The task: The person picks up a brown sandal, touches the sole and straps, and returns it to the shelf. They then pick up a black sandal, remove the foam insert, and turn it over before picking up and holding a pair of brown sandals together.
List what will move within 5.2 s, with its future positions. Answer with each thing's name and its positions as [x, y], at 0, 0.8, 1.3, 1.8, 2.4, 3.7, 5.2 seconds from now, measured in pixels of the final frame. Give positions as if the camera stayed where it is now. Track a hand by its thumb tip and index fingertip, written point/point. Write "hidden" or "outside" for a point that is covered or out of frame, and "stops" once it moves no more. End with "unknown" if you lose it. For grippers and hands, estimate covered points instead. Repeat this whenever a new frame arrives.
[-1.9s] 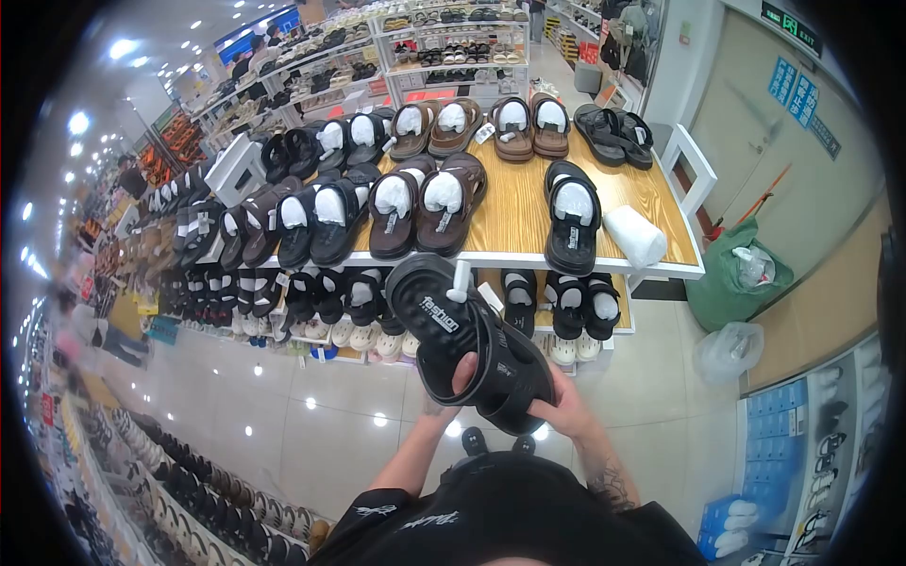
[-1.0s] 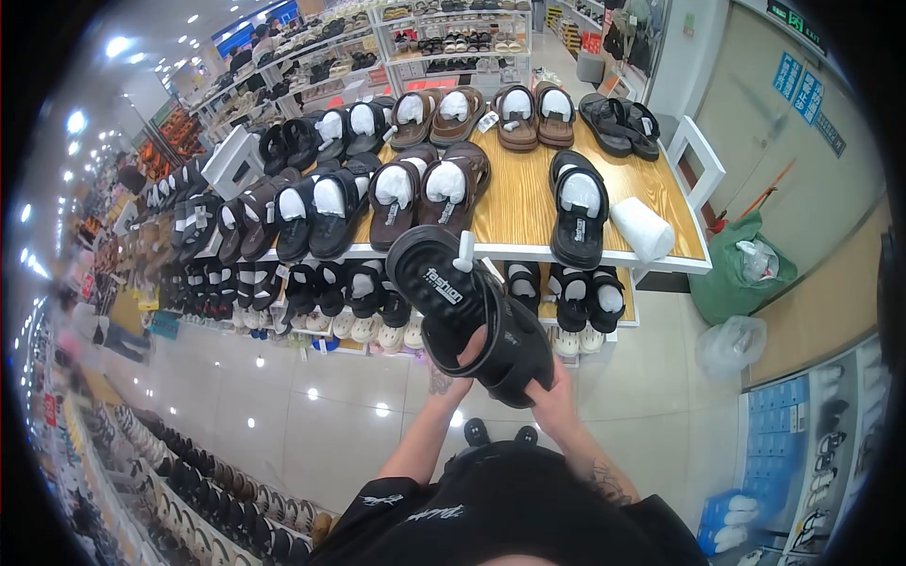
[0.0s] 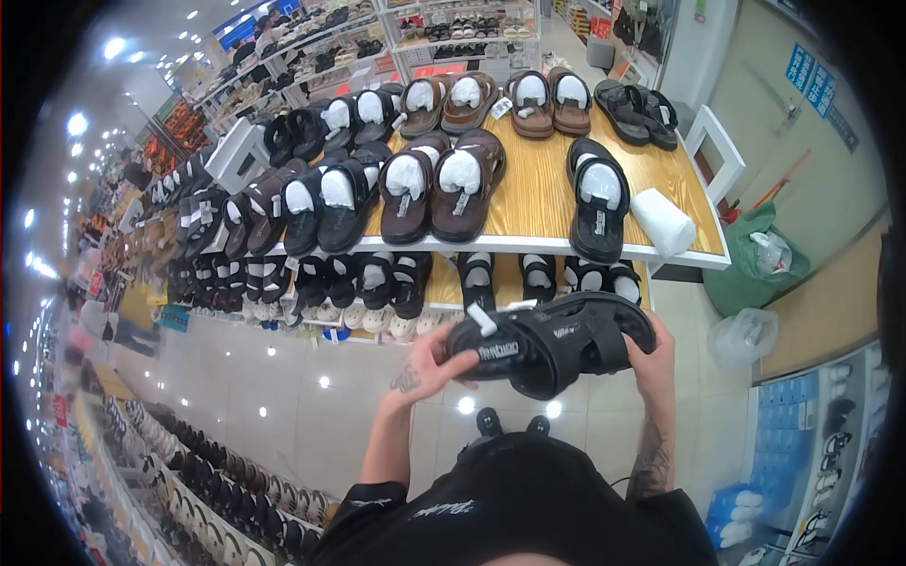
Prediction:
black sandal with white logo: [549, 342] [517, 375] [483, 346] [485, 327] [493, 303] [515, 325] [501, 277]
white foam insert: [662, 221] [662, 221] [659, 219] [683, 247] [600, 371] [559, 373] [507, 270]
left hand: [475, 354]/[478, 332] [456, 356]/[510, 374] [419, 375]/[486, 347] [446, 366]/[506, 321] [467, 361]/[518, 314] [457, 379]/[507, 329] [505, 380]/[492, 317]
right hand: [617, 337]/[620, 313] [558, 334]/[557, 302] [667, 241]/[682, 203] [696, 285]/[721, 240] [616, 421]/[642, 386] [564, 401]/[622, 339] [559, 320]/[562, 248]

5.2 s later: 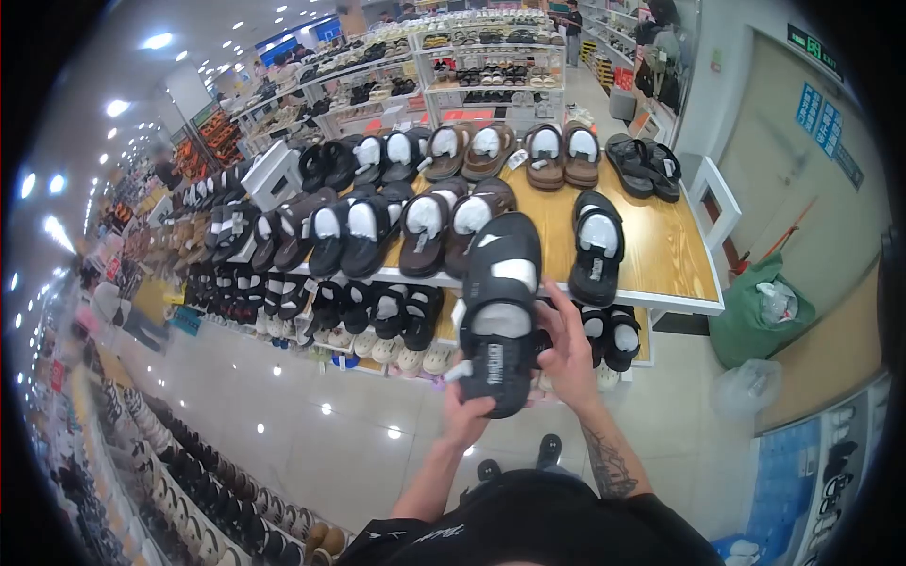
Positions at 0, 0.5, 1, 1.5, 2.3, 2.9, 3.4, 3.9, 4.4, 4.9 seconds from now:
black sandal with white logo: [500, 311] [518, 283] [535, 265] [645, 253] stops
black sandal with white logo: [596, 248] [600, 240] [609, 244] [698, 262] stops
white foam insert: [504, 304] [528, 269] [545, 252] [656, 237] stops
dark brown sandal with white logo: [429, 226] [429, 226] [429, 226] [429, 226] [429, 226] [429, 226] [427, 231] [450, 252] [569, 251] [477, 335]
dark brown sandal with white logo: [477, 216] [477, 216] [477, 216] [477, 216] [477, 216] [477, 216] [479, 258] [604, 257] [664, 290] [551, 391]
left hand: [495, 402]/[490, 347] [514, 359]/[515, 319] [529, 329]/[513, 292] [654, 292]/[628, 264] [553, 349]/[557, 345] [384, 297]/[404, 307] [410, 272]/[427, 304] [472, 324]/[478, 315] [573, 346]/[571, 334] [518, 454]/[516, 440]
right hand: [544, 348]/[553, 287] [605, 286]/[572, 299] [608, 290]/[593, 309] [710, 305]/[703, 322] [571, 375]/[575, 383] [476, 267]/[450, 292] [471, 309]/[460, 325] [591, 347]/[605, 317] [661, 378]/[658, 349] [608, 426]/[589, 402]

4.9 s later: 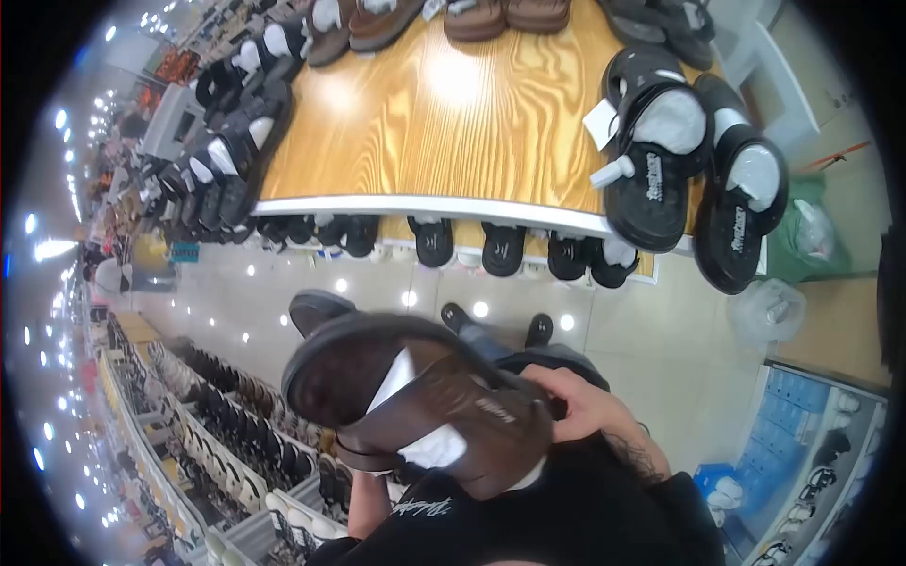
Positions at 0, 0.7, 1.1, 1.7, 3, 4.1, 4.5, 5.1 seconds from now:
dark brown sandal with white logo: [323, 314] [388, 319] [402, 272] [416, 228] [452, 112] stops
dark brown sandal with white logo: [422, 403] [510, 266] [522, 241] [538, 214] [544, 113] stops
left hand: [407, 448]/[420, 417] [463, 400]/[455, 374] [462, 382]/[460, 353] [464, 354]/[466, 322] [414, 187]/[374, 154] [261, 423]/[269, 415] [236, 343]/[251, 337] [213, 212]/[239, 232]
right hand: [532, 432]/[509, 395] [526, 376]/[524, 327] [535, 369]/[526, 334] [549, 346]/[549, 287] [478, 320]/[462, 307] [293, 397]/[301, 406] [260, 296]/[263, 311] [245, 199]/[245, 215]

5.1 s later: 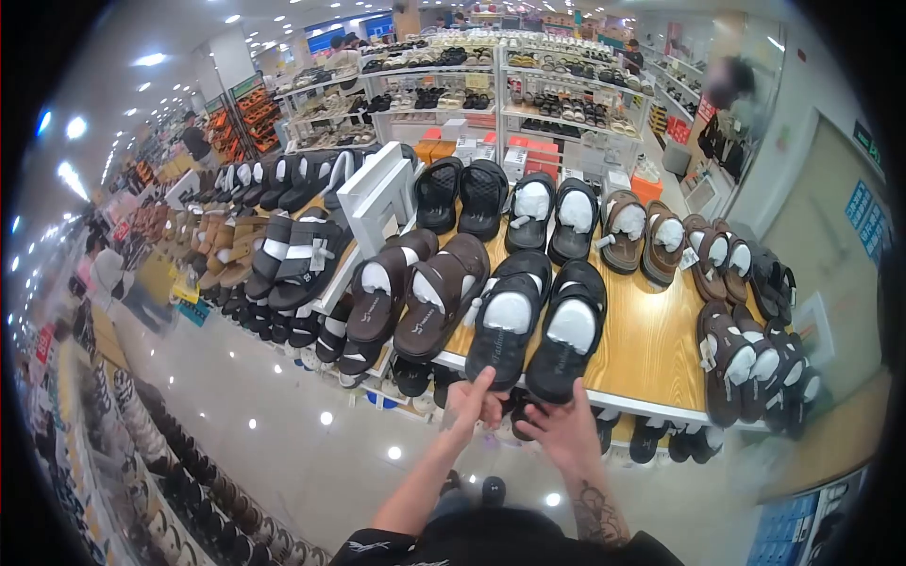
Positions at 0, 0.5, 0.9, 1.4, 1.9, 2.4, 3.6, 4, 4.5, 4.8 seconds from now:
black cross-strap sandal: [507, 320] [504, 359] [509, 355] [499, 362] [490, 367] [495, 369] [597, 395] [604, 384] [634, 344] [637, 338]
black cross-strap sandal: [569, 330] [573, 376] [572, 380] [576, 377] [567, 374] [570, 379] [654, 422] [672, 399] [682, 354] [682, 350]
left hand: [488, 367]/[502, 400] [482, 427]/[489, 449] [482, 424]/[489, 409] [484, 440]/[483, 420] [485, 419]/[461, 396] [492, 421]/[467, 391] [577, 444]/[568, 409] [584, 467]/[567, 394] [626, 413]/[602, 362] [613, 415]/[598, 362]
right hand: [579, 380]/[545, 391] [564, 443]/[550, 431] [543, 438]/[556, 425] [540, 443]/[550, 423] [544, 439]/[566, 408] [546, 442]/[569, 404] [661, 481]/[667, 447] [659, 467]/[689, 435] [666, 421]/[695, 397] [653, 435]/[663, 430]

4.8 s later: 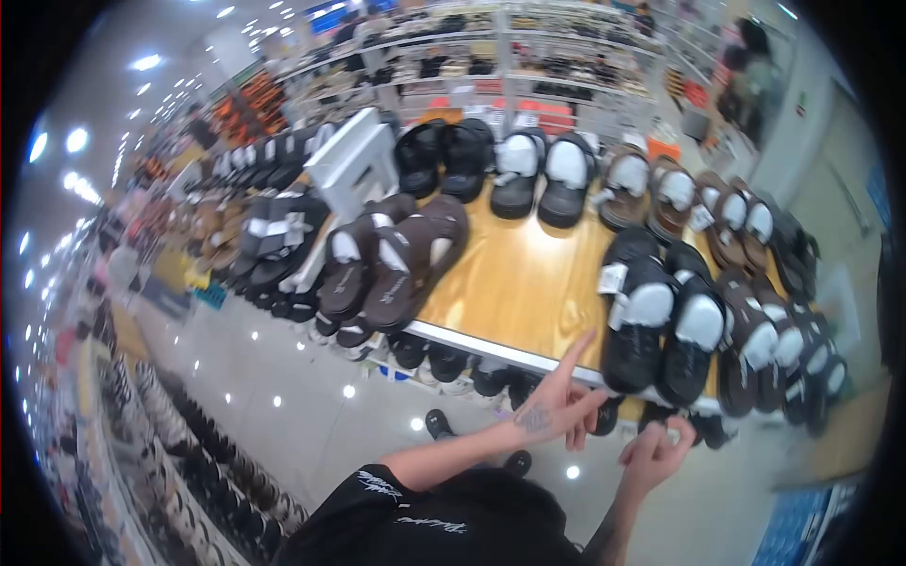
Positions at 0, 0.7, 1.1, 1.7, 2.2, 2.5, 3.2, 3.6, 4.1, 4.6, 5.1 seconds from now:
brown cross-strap sandal: [357, 258] [357, 258] [350, 273] [366, 290] stops
brown cross-strap sandal: [415, 262] [415, 262] [421, 289] [425, 301] [452, 318] [436, 314] [439, 316] [431, 312] stops
left hand: [600, 399]/[587, 335] [319, 308]/[326, 302] [330, 327]/[329, 297] [350, 356]/[360, 332] [351, 356]/[360, 337] stops
right hand: [651, 423]/[664, 418] [406, 325]/[378, 340] [399, 348]/[389, 357] [386, 361]/[399, 354] [398, 378]/[419, 364] [389, 373]/[408, 358] [390, 380]/[409, 363] [385, 371]/[402, 360] stops

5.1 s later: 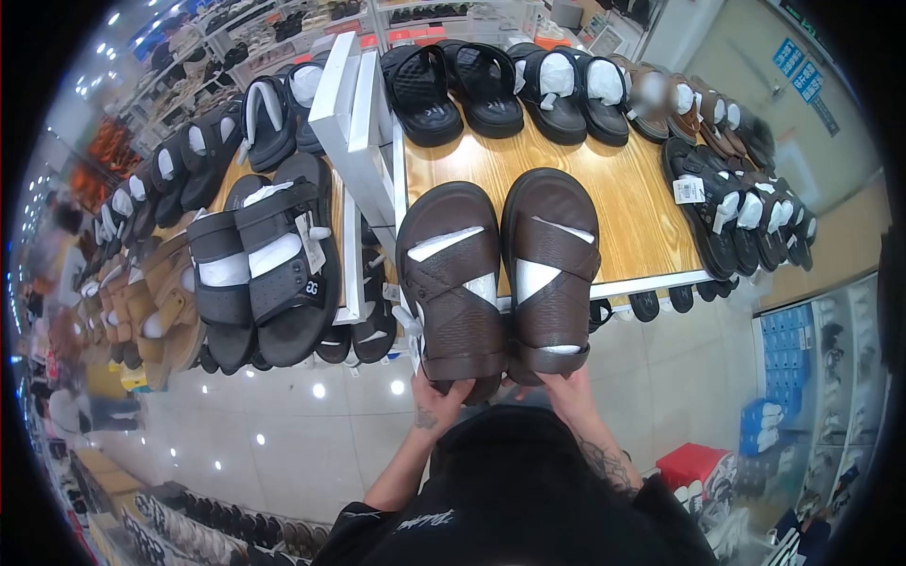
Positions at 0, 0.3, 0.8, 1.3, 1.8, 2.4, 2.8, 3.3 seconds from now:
brown cross-strap sandal: [452, 287] [451, 296] [454, 300] [455, 299] [453, 297] [496, 280] [605, 248] [623, 237]
brown cross-strap sandal: [549, 275] [544, 277] [542, 281] [537, 280] [539, 279] [580, 271] [663, 252] [675, 237]
left hand: [471, 373]/[455, 350] [465, 378]/[441, 344] [452, 386]/[488, 332] [449, 386]/[485, 335] [451, 385]/[486, 337] [515, 387]/[505, 323] [619, 331]/[609, 298] [630, 303]/[634, 322]
right hand: [538, 364]/[535, 343] [551, 360]/[540, 340] [588, 312]/[606, 280] [559, 265]/[563, 249] [617, 266]/[626, 276] [613, 349]/[596, 330] [691, 314]/[668, 315] [696, 312]/[673, 306]

